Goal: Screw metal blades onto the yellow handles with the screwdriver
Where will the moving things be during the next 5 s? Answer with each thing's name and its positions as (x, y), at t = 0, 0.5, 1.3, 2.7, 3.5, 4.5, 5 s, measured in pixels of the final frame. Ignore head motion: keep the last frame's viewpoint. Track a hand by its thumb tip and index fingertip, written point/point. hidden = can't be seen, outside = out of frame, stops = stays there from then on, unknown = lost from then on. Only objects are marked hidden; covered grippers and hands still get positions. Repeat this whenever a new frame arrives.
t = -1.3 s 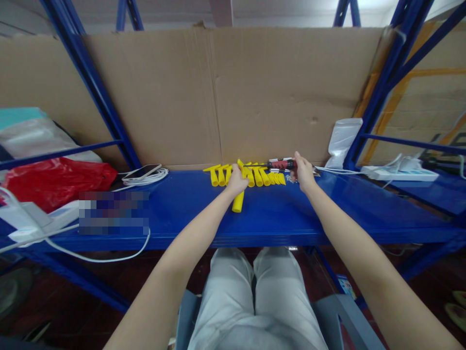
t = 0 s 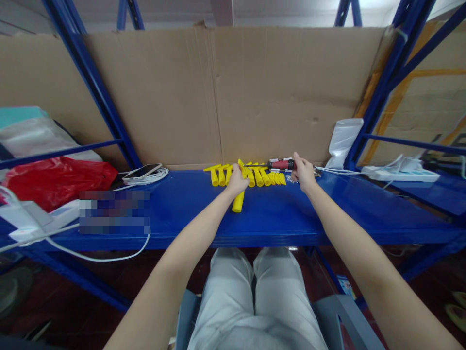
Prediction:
red and black screwdriver: (280, 165) (280, 164) (280, 165) (279, 165) (285, 161) (264, 191) (264, 191)
yellow T-shaped scraper handle: (240, 189) (240, 189) (240, 188) (240, 188) (240, 188) (248, 190) (251, 190)
left hand: (247, 181)/(243, 168) (247, 181)/(243, 168) (247, 181)/(242, 167) (247, 180)/(243, 167) (247, 181)/(244, 168) (258, 183)/(260, 170) (260, 187)/(265, 174)
right hand: (290, 151)/(294, 162) (290, 151)/(294, 162) (291, 151)/(294, 162) (288, 153)/(293, 161) (296, 148)/(298, 159) (261, 183)/(265, 182) (265, 174)/(268, 174)

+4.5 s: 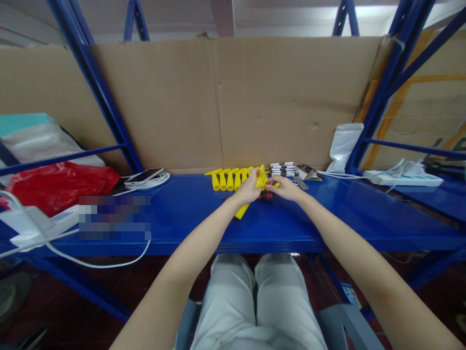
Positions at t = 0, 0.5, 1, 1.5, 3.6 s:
right hand: (263, 187)/(267, 186) (267, 179)/(270, 178) (267, 179)/(271, 179) (269, 178)/(271, 179) (300, 181)/(295, 181)

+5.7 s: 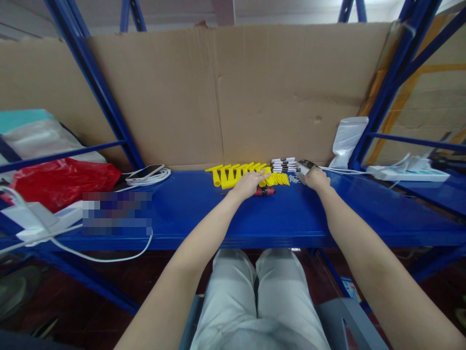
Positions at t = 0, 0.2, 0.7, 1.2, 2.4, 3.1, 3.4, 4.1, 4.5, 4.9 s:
yellow T-shaped scraper handle: (249, 181) (248, 181) (248, 182) (248, 182) (248, 182) (260, 174) (274, 169) (249, 172) (245, 172) (244, 174)
left hand: (252, 181)/(270, 173) (253, 182)/(271, 172) (254, 183)/(268, 167) (255, 182)/(269, 169) (255, 182)/(268, 169) (257, 180)/(268, 165) (258, 180)/(265, 166) (247, 175)/(247, 168) (252, 179)/(243, 167) (241, 174)/(240, 171)
right hand: (300, 172)/(308, 169) (296, 170)/(297, 164) (278, 171)/(274, 172) (288, 176)/(287, 172) (283, 176)/(279, 177) (271, 169)/(275, 175) (294, 156)/(292, 163) (280, 173)/(279, 175) (279, 175)/(278, 178) (279, 177)/(277, 181)

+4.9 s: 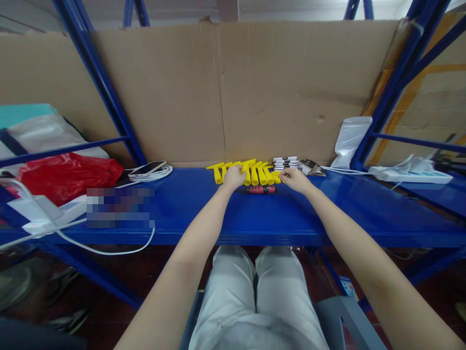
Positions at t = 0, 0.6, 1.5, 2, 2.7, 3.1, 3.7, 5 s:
left hand: (242, 171)/(242, 169) (242, 173)/(243, 172) (215, 165)/(213, 158) (170, 179)/(154, 170) (228, 170)/(223, 160) (250, 173)/(241, 173) (241, 169)/(237, 172) (257, 179)/(258, 174)
right hand: (280, 176)/(279, 179) (280, 177)/(279, 181) (280, 177)/(279, 181) (280, 179)/(280, 182) (280, 178)/(279, 182) (279, 178)/(278, 182) (280, 178)/(279, 183) (274, 172)/(268, 166)

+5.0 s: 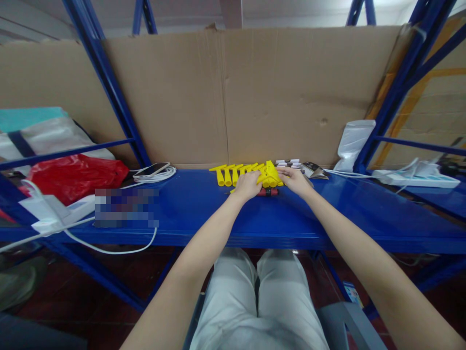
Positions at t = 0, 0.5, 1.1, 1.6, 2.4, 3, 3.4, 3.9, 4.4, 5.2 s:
flat metal blade: hidden hidden hidden (306, 180) (307, 180) (270, 170) (266, 173) (268, 170) (290, 175) (284, 174)
right hand: (277, 174)/(270, 168) (272, 177)/(265, 175) (292, 176)/(287, 178) (306, 177)/(313, 177) (304, 175)/(313, 173) (276, 171)/(281, 175) (271, 176)/(277, 179) (271, 172)/(278, 177) (298, 161)/(297, 164) (280, 178)/(279, 163)

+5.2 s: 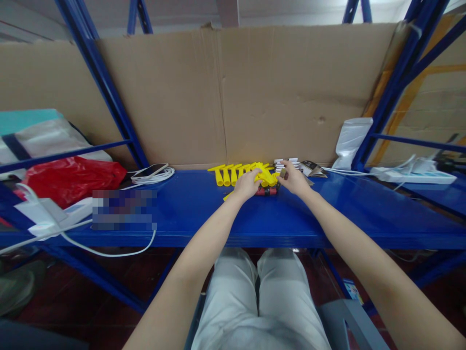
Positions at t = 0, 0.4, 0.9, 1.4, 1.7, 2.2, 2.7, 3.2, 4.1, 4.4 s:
flat metal blade: (282, 173) (281, 176) (280, 171) (269, 174) stops
left hand: (259, 180)/(261, 172) (259, 180)/(261, 172) (260, 181)/(263, 173) (264, 183)/(268, 174) (263, 182)/(269, 173) (264, 183)/(270, 175) (265, 184)/(272, 176) (264, 182)/(272, 175) stops
right hand: (278, 177)/(277, 162) (276, 181)/(275, 173) (277, 177)/(279, 178) (268, 177)/(276, 177) (269, 177)/(275, 181) (268, 180)/(275, 183) (270, 184)/(277, 184) (274, 173)/(276, 180) (284, 179)/(288, 179) (282, 180)/(286, 182)

